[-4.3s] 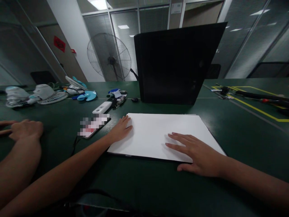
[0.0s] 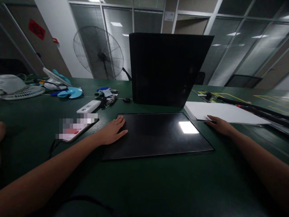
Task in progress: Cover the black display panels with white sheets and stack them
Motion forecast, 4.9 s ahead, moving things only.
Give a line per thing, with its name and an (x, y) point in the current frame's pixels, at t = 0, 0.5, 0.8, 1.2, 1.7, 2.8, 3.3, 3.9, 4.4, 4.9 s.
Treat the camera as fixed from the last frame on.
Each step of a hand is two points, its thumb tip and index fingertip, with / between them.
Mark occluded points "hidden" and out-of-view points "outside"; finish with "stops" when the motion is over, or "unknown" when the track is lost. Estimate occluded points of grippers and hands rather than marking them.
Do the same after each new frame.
opaque white sheet: (224, 113) (246, 125) (203, 125) (159, 135) (158, 134) (158, 134) hidden hidden hidden hidden
frosted translucent white sheet: hidden (225, 119) (225, 119) (225, 119) (222, 116) (181, 129) (159, 133) stops
glossy clear film sheet: hidden hidden hidden hidden hidden (220, 115) (220, 115) (220, 115) (226, 119) (234, 119)
right hand: (206, 120)/(207, 118) (212, 113)/(216, 114) (186, 129)/(189, 129) (135, 178)/(127, 152) (204, 121)/(205, 117) (171, 150)/(162, 134) (180, 131)/(177, 129) (206, 120)/(206, 118) (199, 120)/(203, 117) (211, 115)/(215, 116)

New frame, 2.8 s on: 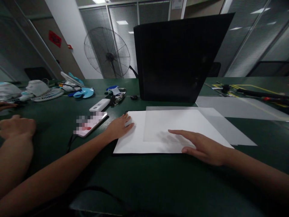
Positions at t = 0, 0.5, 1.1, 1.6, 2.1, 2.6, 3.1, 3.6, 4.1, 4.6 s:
frosted translucent white sheet: (192, 125) (168, 130) (167, 131) (167, 131) (167, 131) (167, 131) (167, 131) hidden hidden hidden
glossy clear film sheet: (239, 107) (239, 107) (239, 107) (250, 113) (261, 114) (197, 124) (196, 128) (175, 133) (169, 130) (168, 131)
right hand: (181, 147)/(170, 130) (191, 128)/(187, 126) (223, 115)/(223, 114) (213, 116)/(219, 113) (229, 110)/(234, 111) (184, 139)/(187, 137) (194, 128)/(190, 121) (183, 151)/(173, 129) (199, 121)/(197, 118) (199, 118)/(197, 113)

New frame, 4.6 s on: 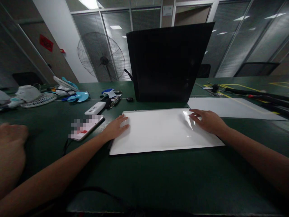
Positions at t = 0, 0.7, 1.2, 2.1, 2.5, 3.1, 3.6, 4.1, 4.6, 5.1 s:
frosted translucent white sheet: (233, 108) (233, 108) (233, 108) (222, 113) (171, 128) (161, 131) stops
left hand: (129, 125)/(127, 118) (129, 126)/(128, 118) (129, 125)/(128, 118) (130, 126)/(128, 118) (131, 124)/(127, 117) (126, 123)/(127, 117) (131, 126)/(127, 117) (132, 127)/(128, 119) (126, 118)/(125, 112) (128, 116)/(125, 110)
right hand: (191, 116)/(189, 111) (204, 113)/(209, 112) (202, 113)/(211, 110) (202, 107)/(208, 107) (174, 152)/(163, 129) (178, 151)/(170, 131) (173, 152)/(164, 135) (191, 138)/(180, 120) (186, 153)/(171, 137) (187, 152)/(172, 137)

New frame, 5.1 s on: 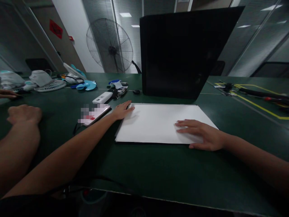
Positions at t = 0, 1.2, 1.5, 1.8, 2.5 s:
left hand: (134, 108)/(132, 102) (135, 108)/(135, 105) (139, 121)/(139, 106) (141, 152)/(153, 127) (144, 120)/(142, 108)
right hand: (192, 147)/(178, 131) (191, 146)/(177, 133) (194, 148)/(179, 131) (196, 146)/(182, 127) (198, 117)/(201, 109)

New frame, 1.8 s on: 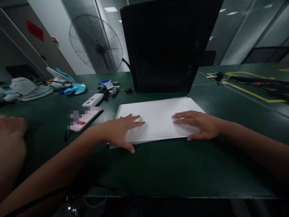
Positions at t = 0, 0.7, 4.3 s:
frosted translucent white sheet: (158, 119) (161, 119) (244, 105)
left hand: (134, 153)/(146, 125) (135, 119)/(133, 107) (202, 101)/(211, 102)
right hand: (189, 139)/(174, 122) (189, 109)/(192, 101) (260, 135)/(242, 116)

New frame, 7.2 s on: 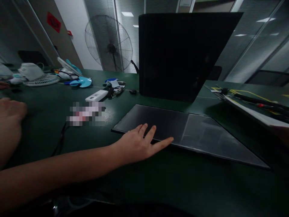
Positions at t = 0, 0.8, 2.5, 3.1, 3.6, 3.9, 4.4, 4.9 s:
black display panel: (183, 129) (165, 120) (159, 118) (159, 118) (159, 118) (159, 118) hidden hidden
frosted translucent white sheet: hidden (246, 114) hidden (251, 118) (251, 115) (220, 120) (166, 119) (161, 120)
left hand: (150, 143)/(172, 140) (143, 134)/(144, 119) (139, 134)/(140, 118) (138, 135)/(140, 119) (139, 134)/(141, 119) (139, 135)/(141, 116) (138, 123)/(137, 103) (138, 125)/(132, 116)

